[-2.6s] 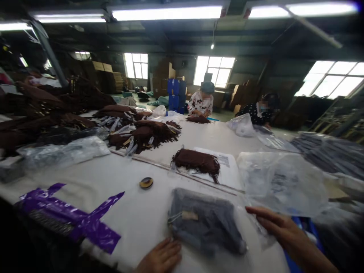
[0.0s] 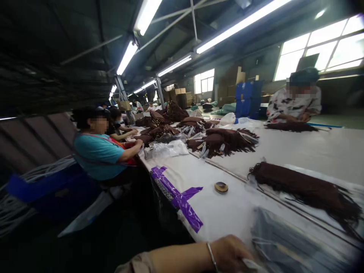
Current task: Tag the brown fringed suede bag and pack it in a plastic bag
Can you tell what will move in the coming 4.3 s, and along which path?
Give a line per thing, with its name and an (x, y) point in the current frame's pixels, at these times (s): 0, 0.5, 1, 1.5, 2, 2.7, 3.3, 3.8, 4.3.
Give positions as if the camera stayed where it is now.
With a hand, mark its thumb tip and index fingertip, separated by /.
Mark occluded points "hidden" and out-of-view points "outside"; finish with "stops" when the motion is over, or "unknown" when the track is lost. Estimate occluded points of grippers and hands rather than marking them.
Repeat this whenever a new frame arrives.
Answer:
clear plastic bag with dark purse inside: (296, 246) outside outside outside outside outside outside outside outside
left hand: (254, 269)/(258, 271) (240, 219)/(236, 221) outside/(304, 269) (315, 272)/(300, 264) outside/(301, 264) outside/(301, 267) outside/(297, 265) (281, 259)/(277, 249) (272, 250)/(266, 244)

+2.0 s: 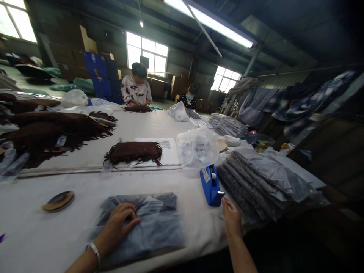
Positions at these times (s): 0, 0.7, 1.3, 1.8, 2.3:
clear plastic bag with dark purse inside: (141, 226) (143, 227) (142, 232) (139, 234) (140, 226)
left hand: (140, 219)/(134, 222) (138, 223)/(133, 224) (137, 225)/(132, 226) (122, 234)/(119, 229) (119, 232)/(114, 232)
right hand: (224, 199)/(223, 200) (225, 205)/(235, 199) (153, 220)/(144, 198) (141, 213)/(143, 215) (118, 232)/(123, 227)

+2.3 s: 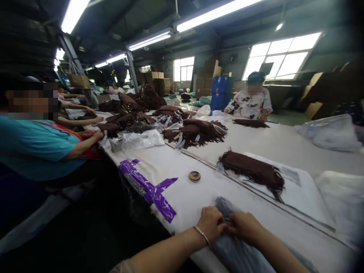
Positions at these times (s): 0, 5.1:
left hand: (227, 227)/(223, 223) (267, 173)/(270, 170)

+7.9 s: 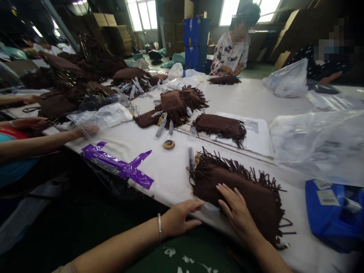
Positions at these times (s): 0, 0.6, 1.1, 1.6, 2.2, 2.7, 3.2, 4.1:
kraft paper hang tag: (197, 159) (197, 159) (197, 159) (197, 159) (205, 166) (174, 162) (162, 178) (160, 180)
left hand: (199, 224)/(205, 207) (189, 155)/(193, 156) (166, 206)/(162, 204) (212, 218)/(209, 228) (203, 174)/(202, 169) (173, 160)/(175, 163) (161, 178)/(162, 178) (159, 180)/(160, 180)
right hand: (218, 204)/(216, 189) (197, 157)/(200, 159) (208, 188)/(205, 177) (205, 200)/(201, 187) (214, 215)/(202, 197) (216, 212)/(204, 198) (192, 184)/(188, 178) (191, 182)/(188, 181)

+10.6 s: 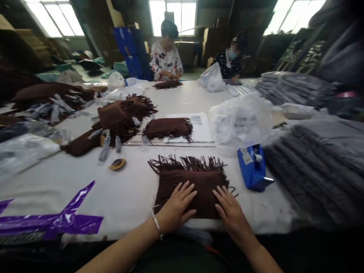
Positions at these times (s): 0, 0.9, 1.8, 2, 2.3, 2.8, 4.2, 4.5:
brown fringed suede bag: (192, 191) (200, 190) (190, 189) (190, 186) (188, 178) (190, 186) (192, 200) (193, 194)
left hand: (195, 212)/(200, 193) (201, 212)/(219, 201) (150, 168)/(157, 175) (166, 159)/(172, 167) (181, 150)/(185, 161) (176, 194)/(183, 192) (200, 172)/(199, 169) (193, 183)/(199, 179)
right hand: (219, 207)/(215, 193) (254, 184)/(230, 170) (234, 174)/(223, 179) (208, 159)/(202, 166) (198, 152)/(191, 161) (228, 188)/(216, 184) (237, 157)/(227, 154) (211, 158)/(208, 160)

